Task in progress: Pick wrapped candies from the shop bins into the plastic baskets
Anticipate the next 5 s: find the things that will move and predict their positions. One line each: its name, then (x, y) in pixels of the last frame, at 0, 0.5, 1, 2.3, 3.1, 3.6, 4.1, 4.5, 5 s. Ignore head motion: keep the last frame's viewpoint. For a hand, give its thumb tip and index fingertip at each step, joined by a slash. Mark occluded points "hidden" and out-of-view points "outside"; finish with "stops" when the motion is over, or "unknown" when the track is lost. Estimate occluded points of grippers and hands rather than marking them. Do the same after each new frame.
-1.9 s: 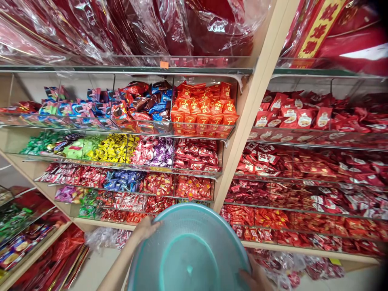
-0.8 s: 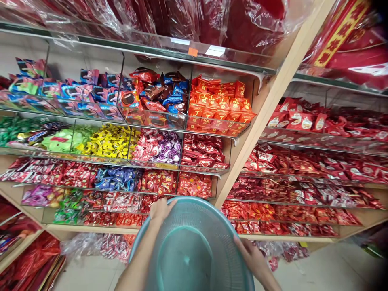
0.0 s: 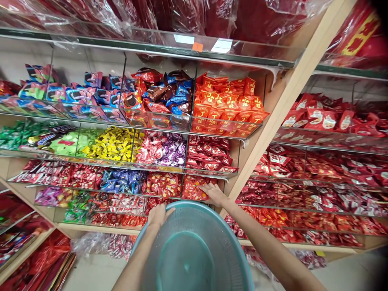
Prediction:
pair of red wrapped candies: hidden hidden hidden (183, 229) (175, 234) (172, 239) (177, 237) stops
right hand: (207, 201)/(199, 187) (204, 201)/(200, 189) (208, 201)/(204, 190) (187, 237)/(184, 225) (179, 245)/(175, 230) (177, 245)/(174, 226) (200, 203)/(199, 195) (213, 190)/(217, 194) (215, 200)/(214, 201)

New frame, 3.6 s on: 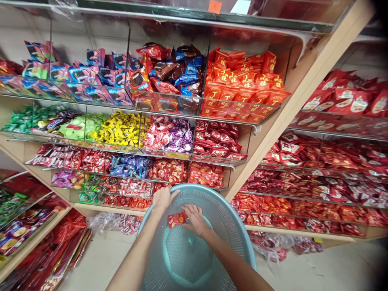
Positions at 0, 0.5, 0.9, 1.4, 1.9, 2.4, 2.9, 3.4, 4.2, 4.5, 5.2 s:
red wrapped candy: hidden hidden hidden hidden (187, 213) (178, 217) stops
red wrapped candy: hidden hidden hidden hidden hidden hidden hidden hidden (204, 178) (191, 208) (192, 210)
right hand: (183, 225)/(180, 208) (206, 188)/(205, 181) (219, 177)/(222, 181) (221, 185)/(220, 187) (190, 205)/(193, 210) (180, 207)/(184, 212) (204, 184)/(202, 186) (198, 180)/(200, 173) (197, 183)/(199, 176) (192, 213)/(190, 205) (202, 188)/(200, 185)

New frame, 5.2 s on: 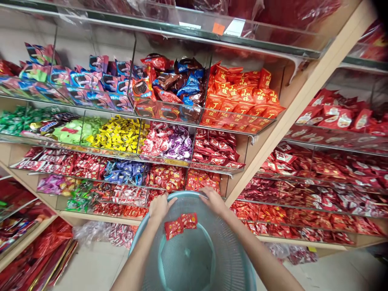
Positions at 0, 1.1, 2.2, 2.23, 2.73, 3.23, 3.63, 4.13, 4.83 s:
red wrapped candy: hidden hidden (217, 191) (217, 190) (193, 210) (174, 220) stops
right hand: (200, 197)/(198, 193) (212, 198)/(214, 192) (218, 196)/(217, 195) (218, 195)/(217, 195) (193, 210)/(194, 210) (175, 219)/(177, 219) (178, 214)/(179, 211) (205, 187)/(204, 178) (199, 196)/(197, 184)

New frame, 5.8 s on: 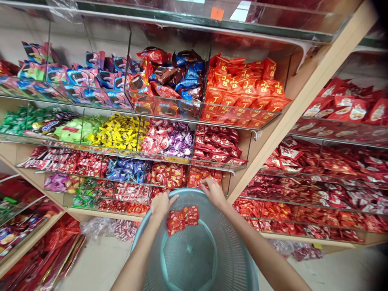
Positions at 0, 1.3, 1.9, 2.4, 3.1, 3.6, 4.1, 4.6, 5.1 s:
red wrapped candy: hidden hidden (194, 195) (191, 237) (193, 233) (193, 234) (194, 232) stops
red wrapped candy: hidden hidden hidden hidden hidden hidden hidden (211, 183) (178, 230)
right hand: (203, 185)/(201, 185) (213, 183)/(213, 180) (194, 198)/(194, 195) (190, 237)/(193, 235) (194, 231)/(197, 229) (204, 205)/(210, 213) (209, 190)/(209, 183) (209, 186)/(210, 180) (181, 238)/(177, 228)

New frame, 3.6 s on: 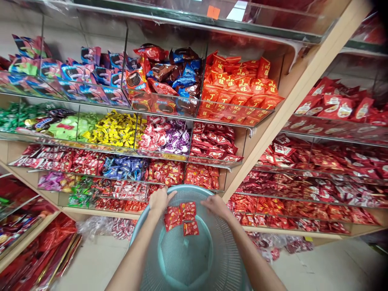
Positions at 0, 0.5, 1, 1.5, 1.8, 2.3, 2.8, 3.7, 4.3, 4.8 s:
red wrapped candy: hidden hidden (207, 179) (175, 225) (171, 236) stops
red wrapped candy: hidden hidden hidden hidden hidden hidden hidden hidden (202, 184) (189, 220)
right hand: (201, 201)/(207, 208) (206, 187)/(206, 180) (206, 183)/(206, 177) (178, 233)/(174, 224) (174, 239)/(171, 234) (172, 242)/(173, 228) (197, 179)/(202, 178) (202, 184)/(206, 182) (205, 188)/(205, 184) (195, 229)/(191, 215)

